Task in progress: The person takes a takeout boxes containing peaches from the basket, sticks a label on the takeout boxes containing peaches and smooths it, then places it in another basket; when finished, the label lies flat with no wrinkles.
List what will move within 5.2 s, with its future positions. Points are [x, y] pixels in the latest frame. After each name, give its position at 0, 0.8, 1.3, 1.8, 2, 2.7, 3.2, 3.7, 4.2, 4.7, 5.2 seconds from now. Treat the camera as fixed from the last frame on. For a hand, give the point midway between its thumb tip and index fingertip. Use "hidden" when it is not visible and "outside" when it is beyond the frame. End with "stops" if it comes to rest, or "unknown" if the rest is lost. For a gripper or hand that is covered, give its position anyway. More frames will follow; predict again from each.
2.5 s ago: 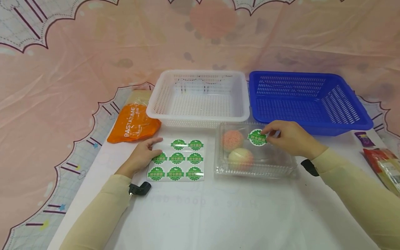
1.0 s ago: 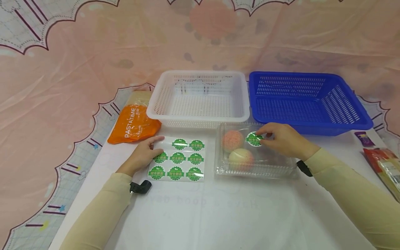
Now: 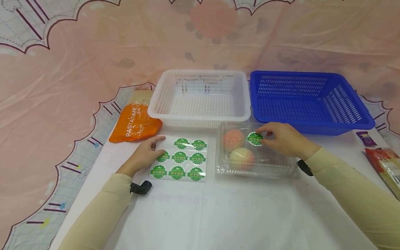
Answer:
left hand: [162, 144] [166, 147] [178, 150] [191, 150] [195, 150] [211, 150] [218, 149] [219, 149] [219, 149] [219, 153] [220, 156]
right hand: [254, 137] [251, 140] [256, 142] [261, 141] [265, 141] [281, 148] [284, 149] [285, 149] [282, 149] [284, 150] [287, 148]

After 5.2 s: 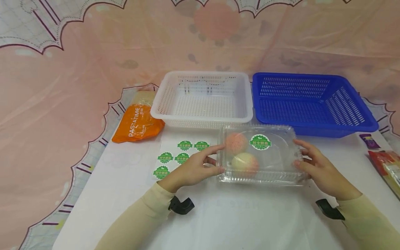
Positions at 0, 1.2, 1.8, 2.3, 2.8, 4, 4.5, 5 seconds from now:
round green label: [261, 142] [271, 131] [281, 125] [293, 115] [311, 105] hidden hidden [334, 81]
clear takeout box with peaches: [262, 154] [273, 143] [282, 138] [292, 128] [308, 118] hidden hidden [330, 94]
left hand: [222, 157] [228, 149] [234, 143] [237, 139] [239, 131] [260, 121] stops
right hand: [289, 150] [305, 141] [317, 135] [330, 129] [348, 121] unknown

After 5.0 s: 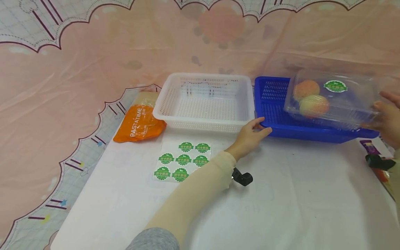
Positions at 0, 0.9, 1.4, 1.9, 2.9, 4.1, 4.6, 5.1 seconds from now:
round green label: [336, 86] [322, 94] [314, 99] [310, 99] [304, 100] [301, 99] stops
clear takeout box with peaches: [332, 99] [321, 105] [316, 109] [311, 108] [304, 109] [301, 107] stops
right hand: [367, 96] [353, 98] [344, 99] [342, 100] [332, 108] [325, 108] stops

